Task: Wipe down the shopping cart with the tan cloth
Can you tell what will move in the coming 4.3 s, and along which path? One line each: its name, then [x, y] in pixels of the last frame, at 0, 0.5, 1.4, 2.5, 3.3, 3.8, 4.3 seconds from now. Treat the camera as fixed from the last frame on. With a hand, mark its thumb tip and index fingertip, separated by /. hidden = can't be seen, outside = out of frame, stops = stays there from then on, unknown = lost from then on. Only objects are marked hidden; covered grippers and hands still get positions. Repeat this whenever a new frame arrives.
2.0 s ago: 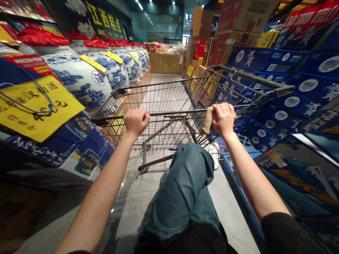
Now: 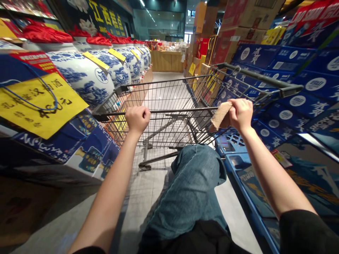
tan cloth: [222, 115] [244, 119] [236, 116] [240, 114] [232, 115] [217, 120] [204, 126]
black wire shopping cart: [181, 111] [181, 111] [187, 107] [185, 105] [181, 107] [176, 103] [172, 102]
left hand: [147, 109]/[144, 117] [147, 109]/[144, 117] [198, 102]/[201, 97] [238, 104]/[238, 101] [227, 105]/[234, 98] [221, 99]/[227, 91] [213, 99]/[221, 91]
right hand: [229, 109]/[225, 103] [255, 115]/[254, 104] [241, 116]/[260, 102] [231, 122]/[247, 109] [231, 118]/[245, 104] [219, 118]/[226, 111] [207, 119]/[205, 116]

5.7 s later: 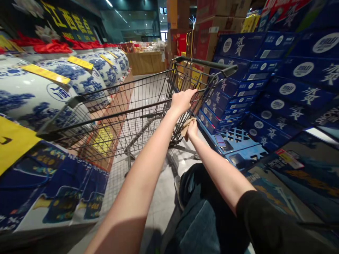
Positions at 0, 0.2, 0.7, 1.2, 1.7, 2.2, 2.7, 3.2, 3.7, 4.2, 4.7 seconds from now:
tan cloth: [186, 128] [186, 130] [186, 131] [185, 131] [185, 131] [186, 130] [192, 122] [195, 117] [197, 118] [212, 112] [200, 106]
left hand: [186, 101]/[197, 90] [185, 103]/[195, 92] [183, 101]/[192, 93] [184, 101]/[191, 95] [184, 101]/[192, 95] [184, 103]/[191, 95] [185, 103]/[192, 96] [184, 105]/[191, 97] stops
right hand: [189, 116]/[191, 115] [187, 120]/[187, 119] [189, 120]/[189, 120] [187, 121]/[186, 122] [187, 120]/[187, 122] [190, 118]/[190, 119] [194, 111]/[194, 112] [197, 108]/[197, 109] [200, 108]/[202, 107] [220, 107]/[219, 102] [201, 113]/[199, 102]

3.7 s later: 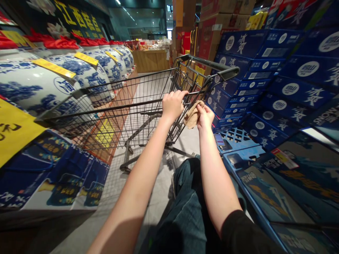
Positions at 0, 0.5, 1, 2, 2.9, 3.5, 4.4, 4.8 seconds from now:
tan cloth: [193, 115] [209, 109] [196, 102] [181, 114] [175, 126] [172, 129] [196, 100] [177, 115]
left hand: [180, 101]/[187, 93] [179, 102]/[187, 94] [180, 101]/[187, 94] [166, 125]/[170, 113] [164, 133]/[165, 123] [162, 133]/[165, 123] stops
right hand: [196, 105]/[199, 104] [216, 104]/[215, 99] [197, 110]/[195, 99] [183, 120]/[179, 116] [177, 129]/[173, 126] [174, 133]/[170, 131] [196, 107]/[193, 101] [179, 120]/[175, 116]

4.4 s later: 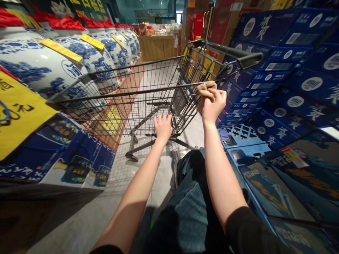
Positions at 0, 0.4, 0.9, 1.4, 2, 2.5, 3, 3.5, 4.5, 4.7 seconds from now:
tan cloth: [206, 90] [185, 105] [180, 106] [185, 97] [193, 89] [190, 88] [192, 89] [191, 93] [186, 96] [185, 110]
black wire shopping cart: [158, 97] [158, 96] [160, 96] [159, 97] [158, 97] [158, 96] [161, 98] [162, 98] stops
left hand: [168, 124]/[171, 115] [167, 124]/[170, 116] [168, 125]/[170, 117] [168, 125]/[171, 116] [158, 128]/[165, 120] [155, 125]/[157, 117] [161, 126]/[163, 117] [163, 127]/[164, 118] [171, 128]/[172, 119] [173, 128]/[174, 120]
right hand: [206, 98]/[203, 91] [187, 110]/[183, 106] [183, 111]/[178, 109] [186, 105]/[182, 102] [193, 98]/[190, 93] [190, 97]/[186, 94] [189, 99]/[186, 96] [186, 102]/[182, 99] [185, 103]/[181, 101] [180, 115]/[177, 115]

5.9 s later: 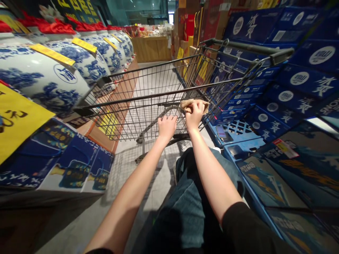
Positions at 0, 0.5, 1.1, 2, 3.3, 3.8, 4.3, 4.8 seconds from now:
tan cloth: [193, 106] [192, 108] [184, 112] [182, 110] [190, 104] [184, 107] [180, 102] [172, 107]
black wire shopping cart: [169, 97] [170, 97] [170, 97] [174, 98] [175, 99] stops
left hand: [176, 121]/[177, 118] [154, 127]/[154, 120] [154, 122]/[154, 122] [162, 123]/[161, 123] [163, 124]/[162, 124] [163, 124]/[163, 124] [161, 127]/[162, 125] [149, 132]/[153, 125]
right hand: [189, 110]/[186, 108] [186, 112]/[183, 110] [178, 118]/[174, 117] [174, 118]/[173, 117] [185, 111]/[182, 109] [178, 115]/[174, 113] [175, 112]/[170, 110] [170, 114]/[166, 114]

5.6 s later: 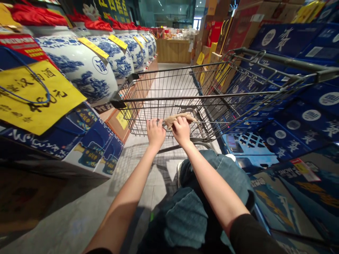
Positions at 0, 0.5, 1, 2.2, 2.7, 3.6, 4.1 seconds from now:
tan cloth: [179, 119] [183, 119] [184, 119] [166, 107] [165, 104] [145, 122] [149, 119]
left hand: [162, 128]/[163, 120] [163, 127]/[163, 120] [165, 129]/[164, 120] [165, 113]/[166, 106] [164, 114]/[167, 112] [144, 132]/[147, 121] [140, 127]/[147, 118]
right hand: [175, 125]/[172, 126] [177, 125]/[174, 125] [177, 126]/[175, 127] [192, 117]/[195, 104] [193, 118]/[196, 103] [194, 118]/[194, 104] [178, 127]/[181, 108]

